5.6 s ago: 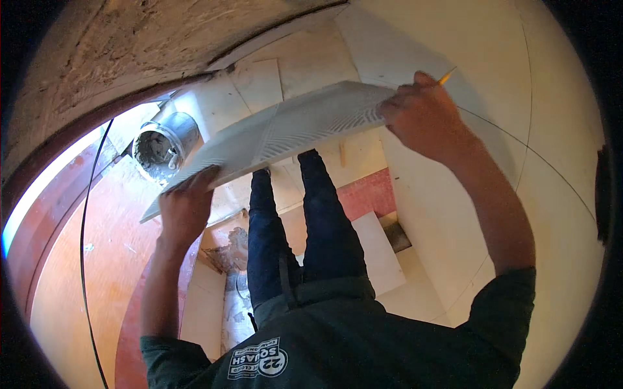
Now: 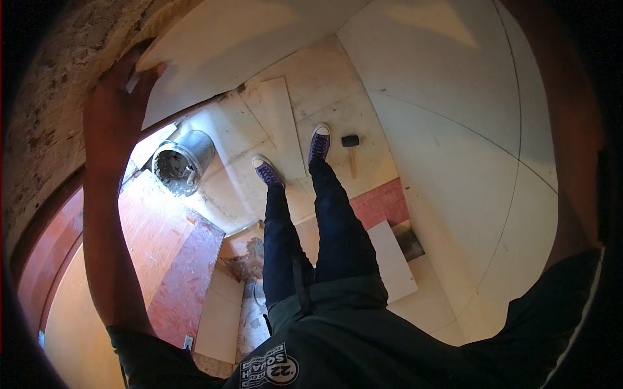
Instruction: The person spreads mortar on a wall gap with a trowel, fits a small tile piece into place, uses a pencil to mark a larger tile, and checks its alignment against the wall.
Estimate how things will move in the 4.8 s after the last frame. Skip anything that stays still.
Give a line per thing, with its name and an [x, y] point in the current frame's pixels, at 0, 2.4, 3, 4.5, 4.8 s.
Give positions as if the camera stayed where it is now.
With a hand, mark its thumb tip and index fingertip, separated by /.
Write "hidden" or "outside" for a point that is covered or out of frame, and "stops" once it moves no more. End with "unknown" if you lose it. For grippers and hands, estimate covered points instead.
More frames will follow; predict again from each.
large white ceramic tile: [248, 39] [208, 66] [221, 101] [405, 148] [408, 146]
left hand: [157, 70]/[145, 52] [102, 148]/[100, 134] [123, 215]/[125, 189] [370, 95]/[364, 80] [383, 93]/[381, 81]
right hand: outside outside [442, 25]/[450, 17] [431, 215]/[434, 214] [430, 217]/[433, 215]

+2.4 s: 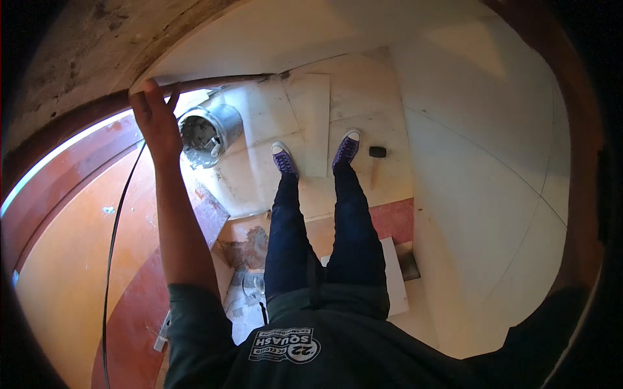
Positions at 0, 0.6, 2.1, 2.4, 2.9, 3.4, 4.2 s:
large white ceramic tile: [302, 34] [328, 68] [437, 167] [439, 167] [443, 168] [441, 163] [433, 153]
left hand: [148, 83]/[146, 70] [149, 164]/[157, 138] [418, 111]/[414, 97] [429, 113]/[428, 101] [442, 114]/[440, 98] [456, 120]/[441, 101] [415, 151]/[407, 145]
right hand: outside [511, 73]/[517, 68] [441, 236]/[443, 236] [439, 239]/[441, 238] [447, 233]/[448, 234] [446, 241]/[453, 237] [411, 218]/[407, 213]

